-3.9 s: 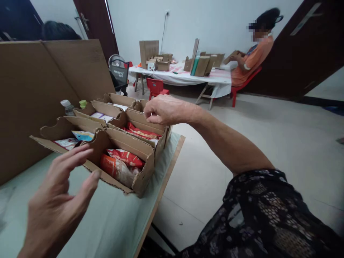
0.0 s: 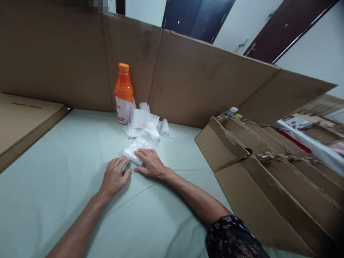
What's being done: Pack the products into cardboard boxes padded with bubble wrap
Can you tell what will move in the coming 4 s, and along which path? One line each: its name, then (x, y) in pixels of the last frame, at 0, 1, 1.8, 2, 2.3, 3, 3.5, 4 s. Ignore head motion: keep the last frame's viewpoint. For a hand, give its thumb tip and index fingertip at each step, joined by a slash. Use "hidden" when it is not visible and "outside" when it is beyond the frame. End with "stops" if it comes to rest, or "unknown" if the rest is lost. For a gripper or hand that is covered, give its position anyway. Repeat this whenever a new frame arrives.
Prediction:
cardboard box with red snack packets: (263, 208) (263, 208) (263, 208) (263, 208) (263, 208) (261, 202) (204, 202) (160, 170)
curled bubble wrap strip: (139, 149) (154, 127) stops
curled bubble wrap piece: (167, 129) (167, 120) (171, 123) stops
left hand: (128, 167)/(130, 161) (126, 167)/(130, 163) (127, 168)/(132, 164) (126, 167)/(131, 164) (126, 169)/(128, 166) (124, 169)/(124, 165) (129, 254)/(129, 223) (123, 208)/(113, 182)
right hand: (135, 167)/(134, 152) (163, 129)/(161, 125) (150, 139)/(148, 139) (147, 140)/(146, 141) (146, 145)/(147, 145) (281, 209)/(287, 200) (244, 249)/(228, 246) (197, 213)/(201, 187)

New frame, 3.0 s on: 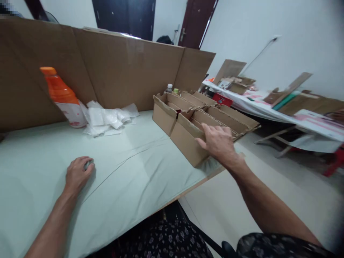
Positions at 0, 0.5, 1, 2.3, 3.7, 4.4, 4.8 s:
cardboard box with red snack packets: (195, 140) (157, 155) (121, 149) (71, 143) (81, 138) stops
flat bubble wrap strip: hidden hidden hidden (117, 121) (139, 164) (136, 162) (138, 164)
left hand: (91, 162)/(92, 160) (110, 214)/(108, 197) (90, 184)/(79, 173) (77, 165)/(68, 167) (124, 187)/(131, 183) (128, 194)/(139, 171) (133, 178)/(133, 170)
right hand: (195, 136)/(197, 129) (170, 163)/(164, 167) (151, 162)/(150, 145) (114, 116)/(112, 115) (156, 204)/(144, 193) (151, 175)/(145, 178) (156, 170)/(152, 169)

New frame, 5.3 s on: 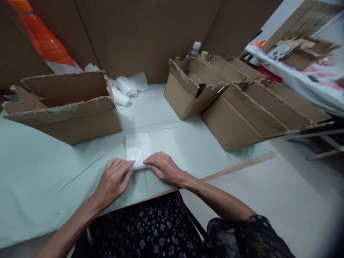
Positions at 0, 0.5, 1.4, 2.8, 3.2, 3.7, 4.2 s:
cardboard box with red snack packets: (69, 111) (69, 111) (69, 111) (60, 142) (53, 143) (55, 144) (89, 132)
flat bubble wrap strip: (138, 152) (134, 157) (132, 166) (62, 137) (67, 135) (54, 135) (87, 125)
left hand: (130, 170)/(135, 161) (132, 170)/(134, 161) (123, 164)/(127, 151) (47, 179)/(55, 173) (46, 178)/(53, 172) (8, 191)/outside (79, 157)/(69, 144)
right hand: (147, 164)/(142, 164) (144, 167)/(139, 165) (139, 165)/(134, 156) (71, 125)/(73, 129) (75, 127)/(74, 130) (77, 113)/(70, 118) (124, 146)/(125, 133)

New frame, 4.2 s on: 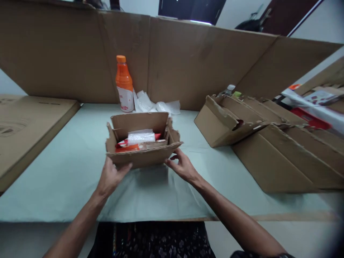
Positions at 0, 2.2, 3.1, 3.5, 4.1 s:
cardboard box with red snack packets: (142, 143) (39, 90) (66, 99) (76, 103) (76, 103)
cardboard box with blue snack packet: (223, 122) (223, 122) (222, 124) (211, 130) (162, 147)
left hand: (133, 163)/(122, 149) (73, 124)/(56, 116) (131, 156)/(126, 148) (131, 158)/(127, 150) (147, 170)/(139, 155)
right hand: (165, 162)/(165, 151) (124, 145)/(119, 135) (225, 120)/(230, 108) (217, 131)/(213, 133) (201, 156)/(190, 155)

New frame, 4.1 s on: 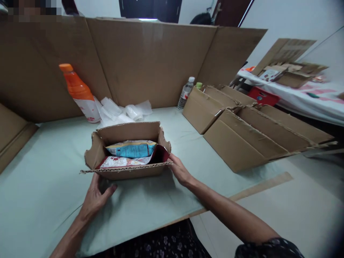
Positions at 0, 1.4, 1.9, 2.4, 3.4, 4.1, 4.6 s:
cardboard box with blue snack packet: (129, 153) (99, 146) stops
curled bubble wrap strip: (124, 118) (159, 148) (135, 183) (141, 172) (153, 180) (157, 162) (154, 162)
left hand: (115, 182)/(107, 167) (96, 179)/(66, 169) (135, 182)/(119, 170) (118, 190)/(105, 173) (142, 199)/(133, 182) (145, 173)/(146, 173) (145, 187)/(140, 168)
right hand: (165, 154)/(158, 154) (163, 150)/(165, 153) (152, 206)/(143, 170) (158, 162)/(155, 163) (163, 134)/(164, 126) (167, 158)/(163, 154) (159, 185)/(154, 183)

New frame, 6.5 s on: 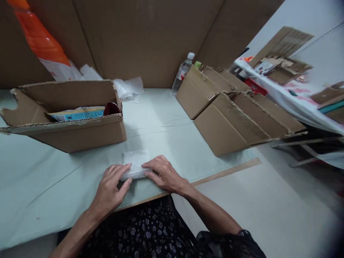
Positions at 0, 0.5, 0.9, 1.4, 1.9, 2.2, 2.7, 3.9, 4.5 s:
cardboard box with blue snack packet: (69, 118) (69, 118) (69, 118) (69, 118) (69, 118) (69, 118) (74, 114) (76, 117) (77, 116)
curled bubble wrap strip: (135, 166) (134, 171) (130, 172) (129, 177) (131, 183) (135, 173) (135, 170) (131, 172) (129, 161)
left hand: (129, 177)/(133, 166) (128, 168)/(126, 158) (127, 175)/(122, 161) (127, 180)/(130, 169) (129, 186)/(134, 172) (96, 161)/(93, 147) (57, 136)/(49, 116) (67, 146)/(66, 139) (67, 146)/(66, 139)
right hand: (144, 173)/(140, 168) (142, 178)/(139, 170) (138, 179)/(136, 172) (134, 188)/(132, 179) (133, 196)/(135, 183) (135, 178)/(138, 171) (135, 176)/(138, 169) (131, 177)/(136, 170) (130, 168)/(135, 161)

